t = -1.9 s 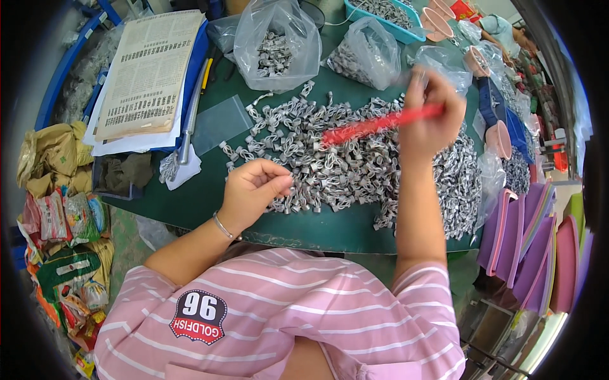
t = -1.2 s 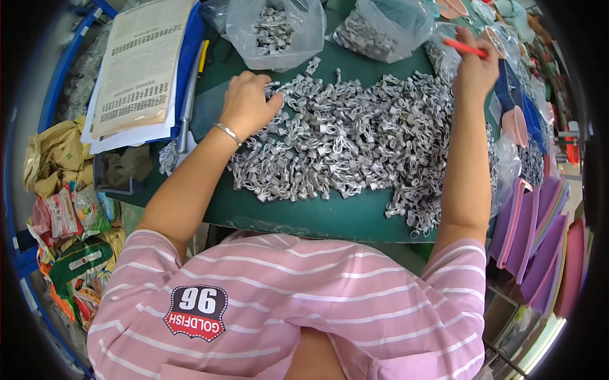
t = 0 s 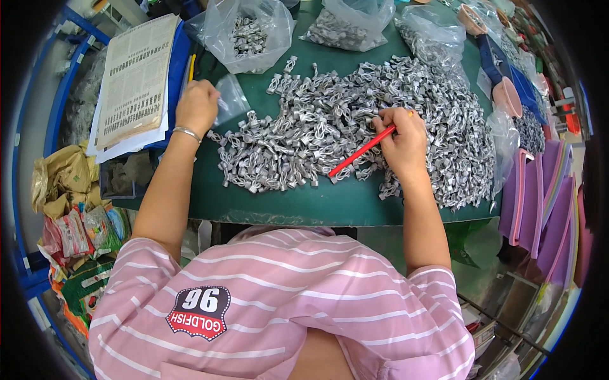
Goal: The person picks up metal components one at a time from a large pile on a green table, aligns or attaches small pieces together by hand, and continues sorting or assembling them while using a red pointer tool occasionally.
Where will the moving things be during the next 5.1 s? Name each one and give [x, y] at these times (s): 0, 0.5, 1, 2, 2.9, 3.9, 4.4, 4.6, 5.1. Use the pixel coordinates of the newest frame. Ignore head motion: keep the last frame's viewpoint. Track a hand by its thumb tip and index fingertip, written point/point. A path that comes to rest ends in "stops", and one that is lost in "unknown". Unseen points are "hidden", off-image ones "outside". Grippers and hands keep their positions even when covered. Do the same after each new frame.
red pencil tool: [364, 150] [370, 160] [350, 201] [330, 167] [385, 158] [503, 38] [435, 163] [412, 193] [376, 193]
small clear zip bag: [228, 99] [205, 84] stops
left hand: [216, 94]/[212, 93] [261, 102]/[258, 81] [291, 175]/[296, 167] [290, 179]/[283, 174] [288, 180]/[280, 175] [288, 176]/[281, 172] [286, 179]/[277, 175] [287, 190]/[285, 177] [283, 170]/[284, 162]
right hand: [377, 121]/[388, 123] [386, 132]/[395, 137] [333, 148]/[335, 143] [334, 142]/[335, 139] [391, 123]/[399, 120] outside [413, 129]/[407, 148] [398, 159]/[390, 173] [371, 180]/[378, 185]

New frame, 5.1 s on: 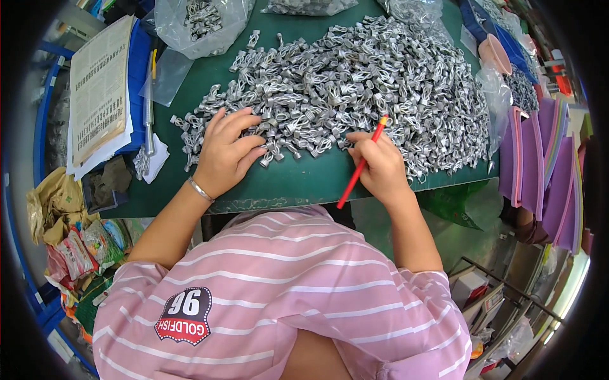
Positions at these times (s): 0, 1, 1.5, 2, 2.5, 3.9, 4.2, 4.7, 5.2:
red pencil tool: [363, 162] [346, 191] [347, 149] [356, 156] [349, 135] [336, 192] [335, 204] [340, 203] [341, 201]
left hand: [259, 151]/[258, 142] outside [327, 259]/[343, 208] [290, 162]/[305, 140] [268, 183]/[271, 167] [288, 184]/[288, 165] [285, 180]/[292, 170] [286, 174]/[292, 175] [286, 175]/[292, 180]
right hand: [356, 148]/[364, 154] [339, 176]/[349, 178] [338, 130]/[349, 135] [348, 135]/[357, 137] [347, 117]/[355, 120] [309, 182]/[336, 174] [304, 191]/[339, 185] [318, 175]/[341, 178] [319, 171]/[340, 175]

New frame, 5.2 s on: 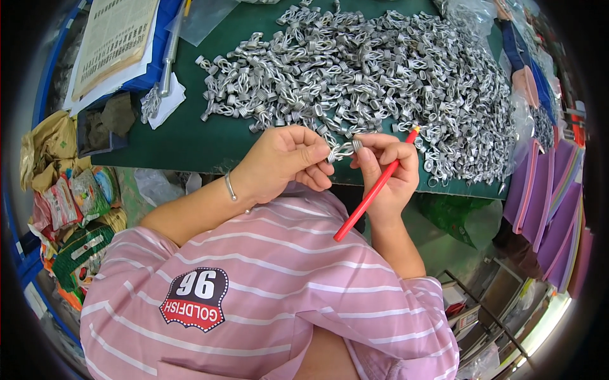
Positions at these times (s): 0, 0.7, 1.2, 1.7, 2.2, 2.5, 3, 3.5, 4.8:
red pencil tool: [378, 185] [368, 182] [360, 207] [360, 216] [340, 161] [334, 165] [351, 201] [352, 209] [378, 189]
silver knot-shaped metal component: [344, 149] [288, 164] [304, 186] [300, 176] [273, 175] [277, 170] [275, 177] [281, 190] hidden
silver knot-shaped metal component: hidden [341, 145] [332, 184] [333, 183] [277, 180] [283, 175] [283, 177] [289, 191] hidden
silver knot-shaped metal component: hidden [317, 148] [317, 148] [317, 148] [317, 148] [311, 154] [316, 174] [323, 183] hidden
left hand: [324, 144]/[327, 152] [309, 167]/[315, 157] [326, 198]/[330, 179] [316, 178]/[325, 168] [298, 182]/[297, 168] [302, 178]/[300, 158] [304, 182]/[303, 168] [312, 197]/[310, 179] [296, 176]/[300, 148]
right hand: [361, 148]/[381, 157] [354, 153]/[371, 165] [342, 184]/[361, 187] [333, 194]/[371, 196] [340, 154]/[340, 154] [324, 153]/[333, 157] [326, 178]/[350, 185] [326, 192]/[353, 195] [345, 158]/[366, 158]

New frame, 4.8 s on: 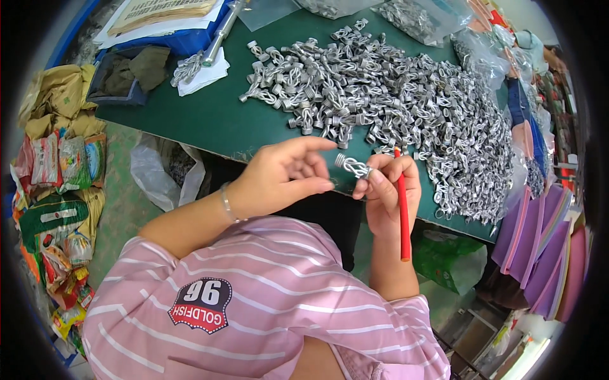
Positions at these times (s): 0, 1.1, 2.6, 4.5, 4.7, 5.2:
red pencil tool: [402, 204] [384, 180] [372, 240] [401, 203] [390, 196] [404, 228]
silver knot-shaped metal component: hidden [380, 157] [333, 192] hidden hidden hidden
silver knot-shaped metal component: hidden hidden hidden [392, 168] [391, 165] [379, 184]
left hand: [324, 181]/[333, 153] [328, 170]/[333, 175] [337, 175]/[348, 170] [269, 175]/[276, 175] [166, 179]/[167, 172] [312, 211]/[325, 183]
right hand: [375, 171]/[394, 174] [377, 162]/[390, 165] [345, 213]/[372, 226] [387, 183]/[407, 195] [382, 178]/[402, 187] [394, 192]/[411, 199]

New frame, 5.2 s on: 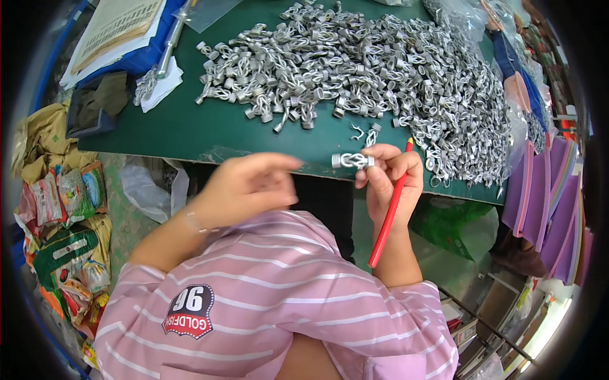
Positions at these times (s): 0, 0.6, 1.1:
red pencil tool: [392, 204] [370, 205] [371, 167]
silver knot-shaped metal component: [353, 161] [340, 168] hidden
left hand: [288, 200]/[298, 168] [319, 174]/[323, 155] [310, 156]/[315, 162]
right hand: [373, 167]/[396, 172] [349, 179]/[379, 181] [361, 153]/[378, 156]

